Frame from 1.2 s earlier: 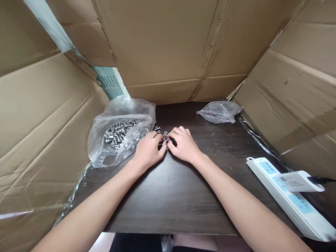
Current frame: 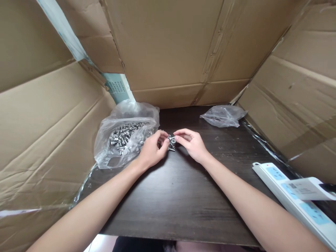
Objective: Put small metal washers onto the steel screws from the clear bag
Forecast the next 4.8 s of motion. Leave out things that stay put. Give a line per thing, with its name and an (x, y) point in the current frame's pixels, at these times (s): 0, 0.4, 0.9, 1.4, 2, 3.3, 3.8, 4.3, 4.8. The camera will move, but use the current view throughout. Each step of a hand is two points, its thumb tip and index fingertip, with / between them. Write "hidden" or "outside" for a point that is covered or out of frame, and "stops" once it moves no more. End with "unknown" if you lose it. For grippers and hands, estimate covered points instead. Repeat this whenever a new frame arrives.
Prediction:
left hand: (168, 139)/(168, 138) (169, 141)/(171, 137) (170, 140)/(171, 137) (169, 140)/(171, 136) (172, 142)/(172, 137) stops
right hand: (173, 138)/(174, 135) (172, 140)/(173, 137) (177, 136)/(179, 129) (188, 139)/(186, 139) (185, 129)/(188, 138) (182, 135)/(178, 140) (175, 137)/(174, 144) stops

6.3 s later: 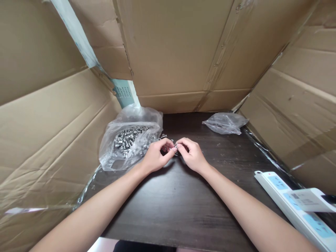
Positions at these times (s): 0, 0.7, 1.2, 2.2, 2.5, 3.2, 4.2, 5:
left hand: (176, 148)/(174, 149) (177, 150)/(174, 149) (167, 147)/(169, 151) (173, 143)/(170, 149) (169, 140)/(166, 152) (168, 140)/(166, 149) (174, 146)/(175, 146) (171, 141)/(165, 154)

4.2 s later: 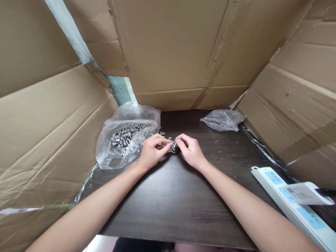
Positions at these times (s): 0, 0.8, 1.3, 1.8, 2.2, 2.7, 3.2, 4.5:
left hand: (172, 144)/(173, 143) (169, 139)/(163, 152) (167, 136)/(172, 142) (171, 141)/(171, 149) (168, 138)/(166, 151) (172, 143)/(165, 151) (173, 148)/(172, 148) (172, 149)/(171, 148)
right hand: (177, 139)/(176, 144) (177, 139)/(176, 144) (177, 140)/(176, 145) (176, 140)/(176, 145) (177, 140)/(176, 144) (177, 140)/(177, 145) (177, 140)/(177, 144) (176, 139)/(180, 151)

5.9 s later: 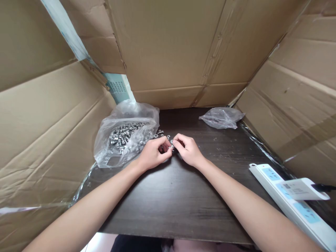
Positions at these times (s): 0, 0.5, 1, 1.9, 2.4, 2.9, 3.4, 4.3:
left hand: (171, 149)/(170, 150) (170, 148)/(169, 149) (171, 148)/(170, 147) (173, 149)/(173, 143) (174, 149)/(172, 144) (173, 148)/(174, 141) (173, 147)/(173, 143) (170, 146)/(171, 145)
right hand: (173, 141)/(175, 147) (175, 144)/(175, 146) (174, 141)/(177, 149) (175, 140)/(182, 149) (175, 140)/(182, 149) (176, 139)/(181, 149) (175, 139)/(181, 149) (174, 142)/(174, 146)

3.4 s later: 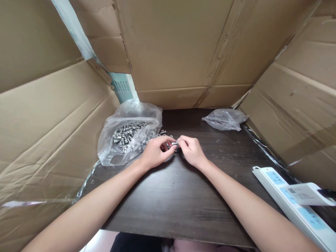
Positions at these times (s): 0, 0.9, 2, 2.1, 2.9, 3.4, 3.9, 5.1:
right hand: (178, 139)/(183, 149) (177, 143)/(177, 146) (177, 139)/(181, 150) (177, 139)/(181, 151) (177, 139)/(180, 150) (176, 140)/(180, 150) (176, 139)/(180, 150) (175, 143)/(177, 149)

